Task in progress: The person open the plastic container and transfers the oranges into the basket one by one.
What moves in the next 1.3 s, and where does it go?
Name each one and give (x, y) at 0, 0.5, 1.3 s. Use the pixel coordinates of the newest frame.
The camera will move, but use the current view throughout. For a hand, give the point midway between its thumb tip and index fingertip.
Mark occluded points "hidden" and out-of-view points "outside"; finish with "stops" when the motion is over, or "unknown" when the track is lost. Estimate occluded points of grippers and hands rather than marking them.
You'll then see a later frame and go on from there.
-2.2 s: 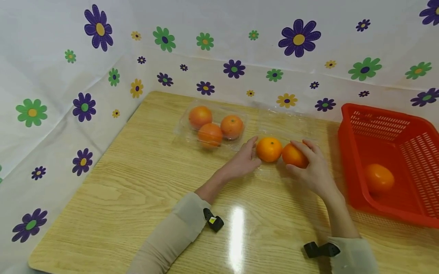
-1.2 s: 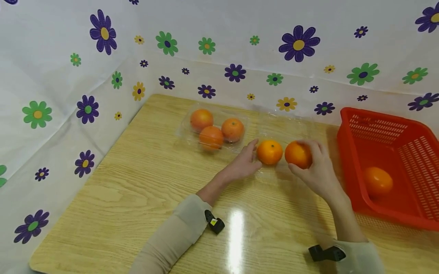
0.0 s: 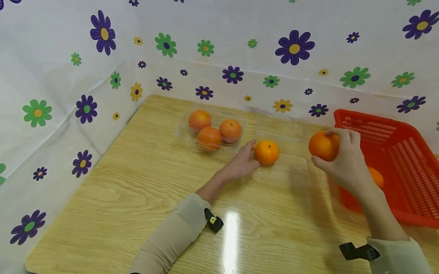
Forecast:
large orange: (323, 145) (342, 149) (371, 151)
right hand: (308, 146) (325, 148) (353, 147)

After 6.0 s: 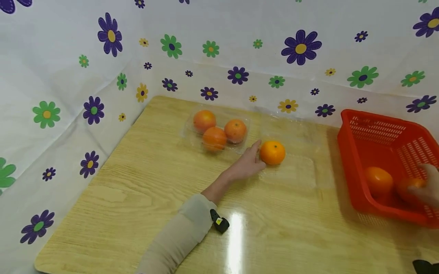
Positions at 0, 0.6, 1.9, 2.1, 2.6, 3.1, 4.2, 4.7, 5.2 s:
right hand: (399, 171) (383, 140) (280, 141) (278, 143) (272, 146) (267, 150) (259, 152) stops

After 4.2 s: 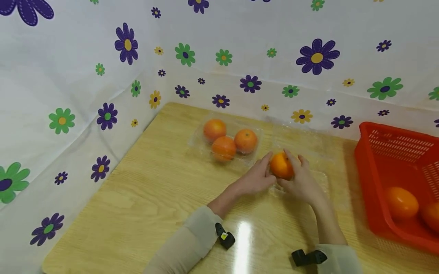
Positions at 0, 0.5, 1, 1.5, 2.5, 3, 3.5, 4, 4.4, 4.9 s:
small bright orange: (282, 165) (281, 166) (282, 166) (284, 170) (291, 172) (291, 172) (291, 171) (295, 168) (299, 166) (303, 165)
right hand: (270, 163) (269, 162) (269, 164) (270, 166) (277, 170) (274, 168) (273, 168) (277, 165) (281, 163) (284, 162)

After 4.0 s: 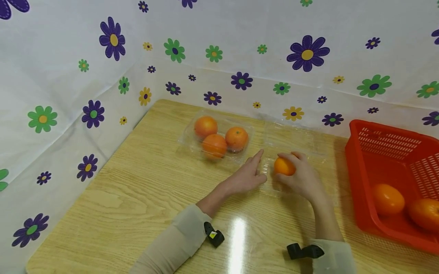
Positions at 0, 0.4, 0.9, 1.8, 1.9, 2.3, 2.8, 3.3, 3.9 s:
small bright orange: (285, 166) (289, 164) (293, 163) (337, 152) (343, 150) (373, 144) (407, 155) (408, 166) (402, 169)
right hand: (267, 163) (271, 161) (275, 160) (313, 148) (319, 145) (350, 137) (384, 147) (387, 160) (384, 165)

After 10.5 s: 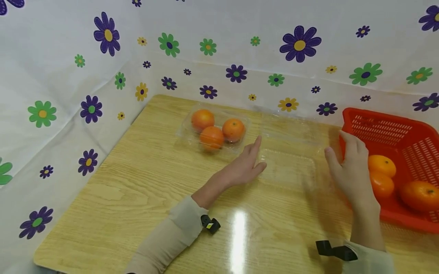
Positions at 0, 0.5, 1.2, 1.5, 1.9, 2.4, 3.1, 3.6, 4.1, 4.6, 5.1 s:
left hand: (253, 148) (255, 152) (199, 125) (176, 118) (172, 123) (180, 130) (180, 132) (181, 136) stops
right hand: (320, 140) (313, 140) (279, 143) (251, 139) (223, 136) (221, 139) (226, 138) (230, 140) (232, 141) (233, 143) (231, 146)

